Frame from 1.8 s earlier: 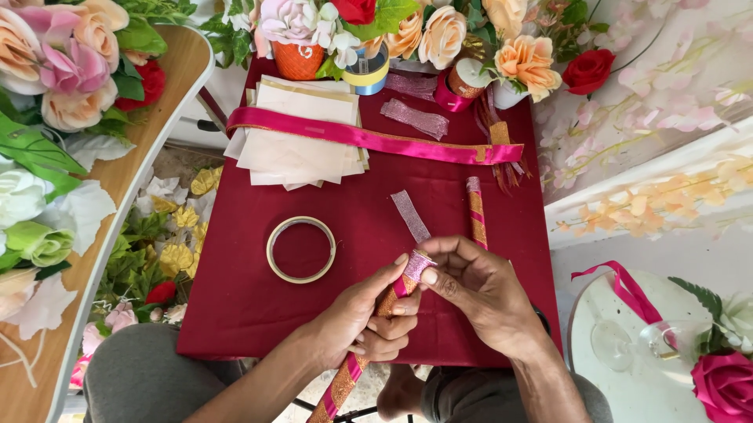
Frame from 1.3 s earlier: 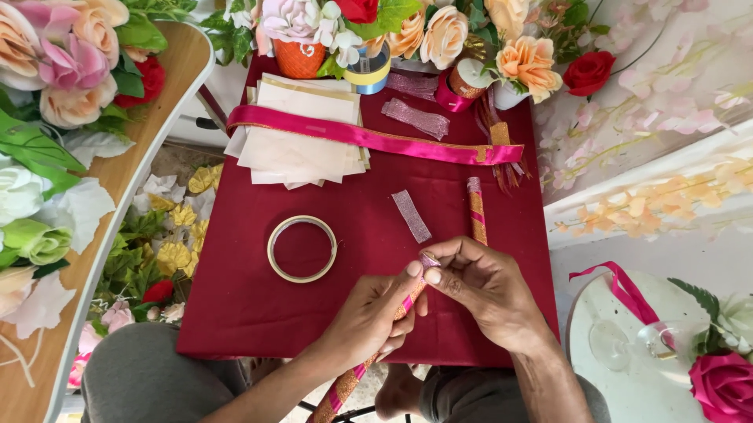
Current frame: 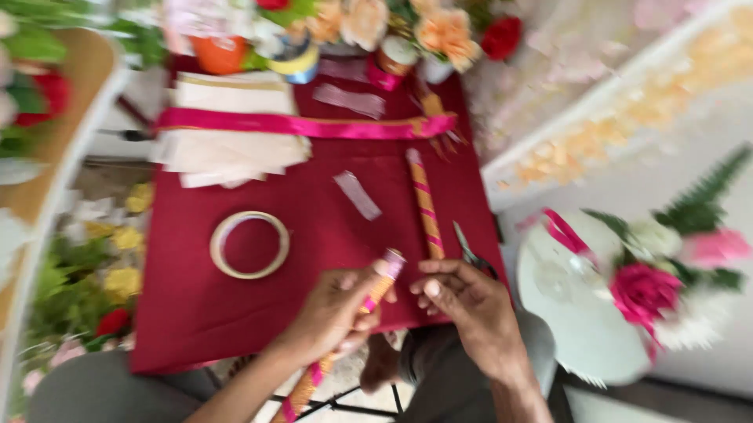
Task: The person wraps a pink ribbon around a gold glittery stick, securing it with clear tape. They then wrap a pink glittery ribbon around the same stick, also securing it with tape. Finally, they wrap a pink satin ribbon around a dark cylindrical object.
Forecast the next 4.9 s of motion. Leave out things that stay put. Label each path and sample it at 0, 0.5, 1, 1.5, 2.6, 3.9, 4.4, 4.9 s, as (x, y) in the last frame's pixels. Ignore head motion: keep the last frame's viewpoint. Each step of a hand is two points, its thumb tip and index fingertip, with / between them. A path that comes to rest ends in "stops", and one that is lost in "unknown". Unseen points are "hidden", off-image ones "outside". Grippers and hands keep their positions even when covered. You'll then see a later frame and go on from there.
gold glitter stick with pink spiral: (337, 343) (339, 346) (343, 345) (355, 352) (351, 342) (348, 345) (332, 315) (405, 212)
left hand: (378, 266)/(387, 302) (379, 264)/(383, 306) (381, 265)/(385, 307) (391, 274)/(395, 309) (380, 260)/(386, 294) (377, 256)/(387, 292) (300, 221)/(339, 236) (284, 197)/(302, 194)
right hand: (429, 288)/(424, 272) (613, 398)/(602, 399) (601, 382)/(595, 386) (603, 363)/(596, 364) (397, 261)/(393, 268) (391, 268)/(382, 261) (333, 336)/(332, 328) (409, 236)/(420, 231)

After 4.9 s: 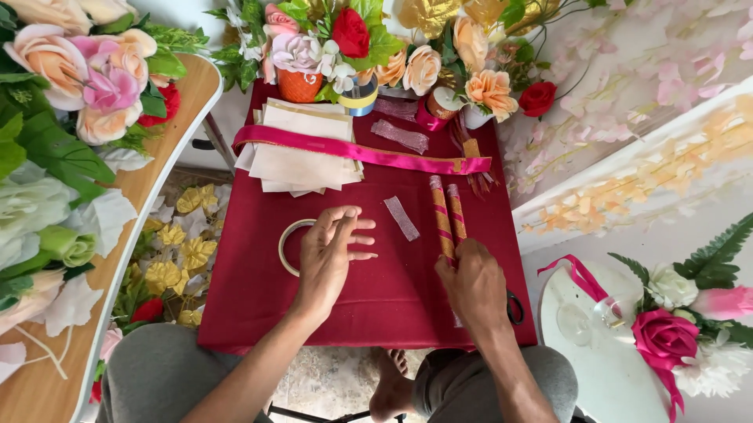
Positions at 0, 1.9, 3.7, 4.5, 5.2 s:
gold glitter stick with pink spiral: (445, 241) (428, 239) stops
dark cylindrical stick: hidden hidden (445, 351) (299, 301) (297, 299)
pink satin ribbon strip: (362, 154) (362, 154) (362, 154) (351, 151) (348, 145)
left hand: (353, 211)/(363, 211) (295, 378)/outside (454, 304)/(467, 342) (300, 196)/(316, 231) (306, 195)/(316, 236)
right hand: (446, 263)/(457, 260) outside unknown

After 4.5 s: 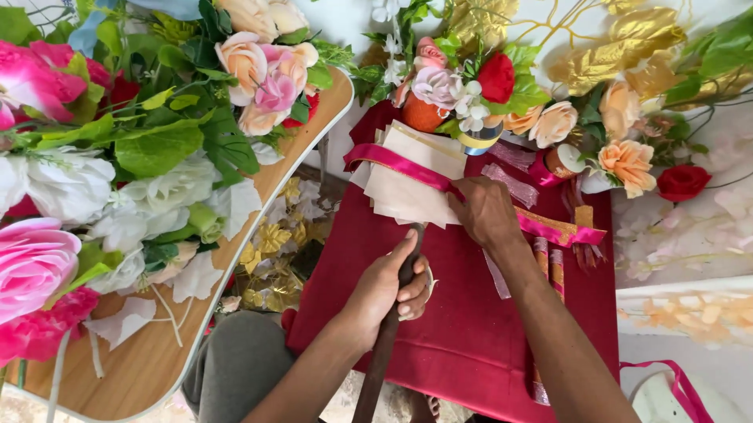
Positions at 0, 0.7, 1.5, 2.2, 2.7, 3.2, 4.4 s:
dark cylindrical stick: (386, 335) (390, 335) (390, 329) (360, 287) (357, 314) (386, 381) (374, 369)
pink satin ribbon strip: (447, 186) (449, 180) (429, 191) (409, 218) (439, 321) (462, 411) (419, 422)
left hand: (411, 230)/(417, 269) (422, 234)/(421, 277) (411, 221)/(446, 240) (356, 171)/(377, 175) (398, 222)/(409, 230) (490, 360)/(448, 384) (446, 360)/(424, 366)
right hand: (448, 196)/(451, 190) (460, 185)/(462, 185) (456, 220)/(464, 214) (451, 269)/(455, 258) unknown

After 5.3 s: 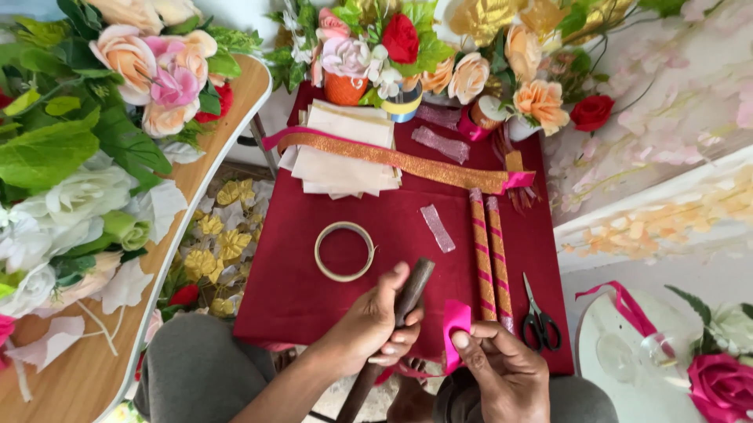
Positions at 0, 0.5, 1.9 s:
dark cylindrical stick: (382, 347) (389, 337) (414, 311)
pink satin ribbon strip: (453, 341) (438, 317) (447, 318)
left hand: (408, 261)/(407, 320) (422, 275)/(409, 304) (440, 282)/(442, 310)
right hand: (457, 341)/(465, 332) (444, 295)/(443, 292) (446, 286)/(442, 292)

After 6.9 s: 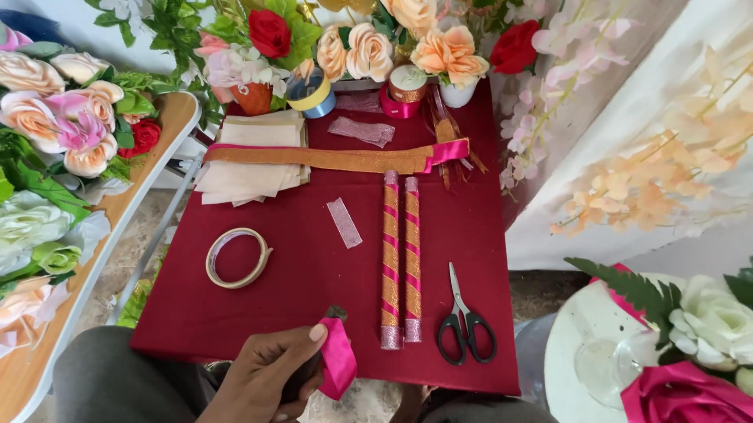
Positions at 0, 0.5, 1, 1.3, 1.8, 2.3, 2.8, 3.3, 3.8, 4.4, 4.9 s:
dark cylindrical stick: (296, 374) (292, 375) (229, 319) (212, 268) (222, 265) (233, 275) (237, 278) (236, 279) (242, 284) (241, 291) (234, 291)
pink satin ribbon strip: (338, 362) (329, 359) (265, 330) (243, 317) (256, 304) (276, 308) (279, 309) (279, 310) (280, 313) (272, 314) (271, 318)
left hand: (322, 326)/(308, 385) (316, 325)/(297, 391) (272, 292)/(261, 343) (227, 252)/(265, 270) (235, 245)/(271, 259) (247, 254)/(289, 264) (249, 254)/(294, 263) (250, 255)/(288, 279) (259, 261)/(279, 295) (259, 269)/(252, 317) (252, 267)/(253, 319)

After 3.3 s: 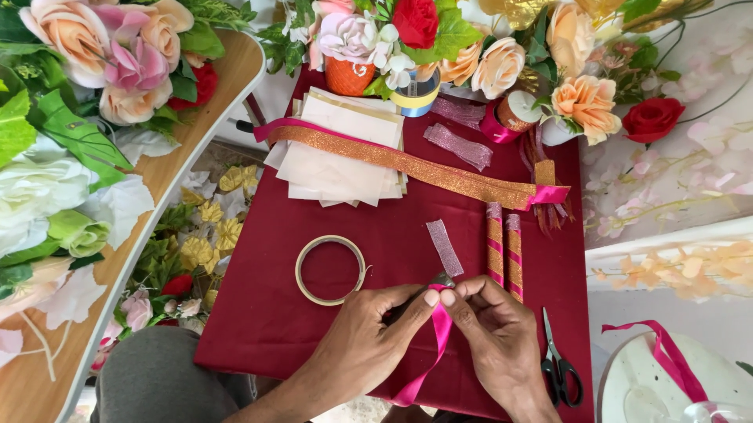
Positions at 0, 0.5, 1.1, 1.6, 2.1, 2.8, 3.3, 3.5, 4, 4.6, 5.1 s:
dark cylindrical stick: (398, 311) (398, 315) (409, 328) (405, 329) (405, 326) (404, 331) (403, 329) (402, 328) (401, 331) (401, 335) (370, 373)
pink satin ribbon strip: (439, 349) (439, 352) (441, 356) (441, 360) (439, 358) (440, 362) (439, 360) (438, 359) (436, 361) (436, 363) (436, 368)
left hand: (439, 296)/(450, 317) (440, 300)/(434, 331) (444, 312)/(420, 357) (446, 311)/(423, 360) (441, 308)/(417, 356) (442, 311)/(418, 360) (440, 309)/(417, 357) (438, 308)/(415, 356) (437, 314)/(413, 358) (438, 320)/(416, 362) (440, 322)/(400, 364)
right hand: (446, 299)/(448, 306) (446, 304)/(441, 274) (450, 315)/(442, 292) (452, 313)/(444, 290) (450, 312)/(442, 290) (450, 313)/(443, 290) (448, 313)/(442, 289) (448, 312)/(440, 283) (448, 315)/(438, 285) (447, 318)/(436, 293) (436, 404)/(437, 376)

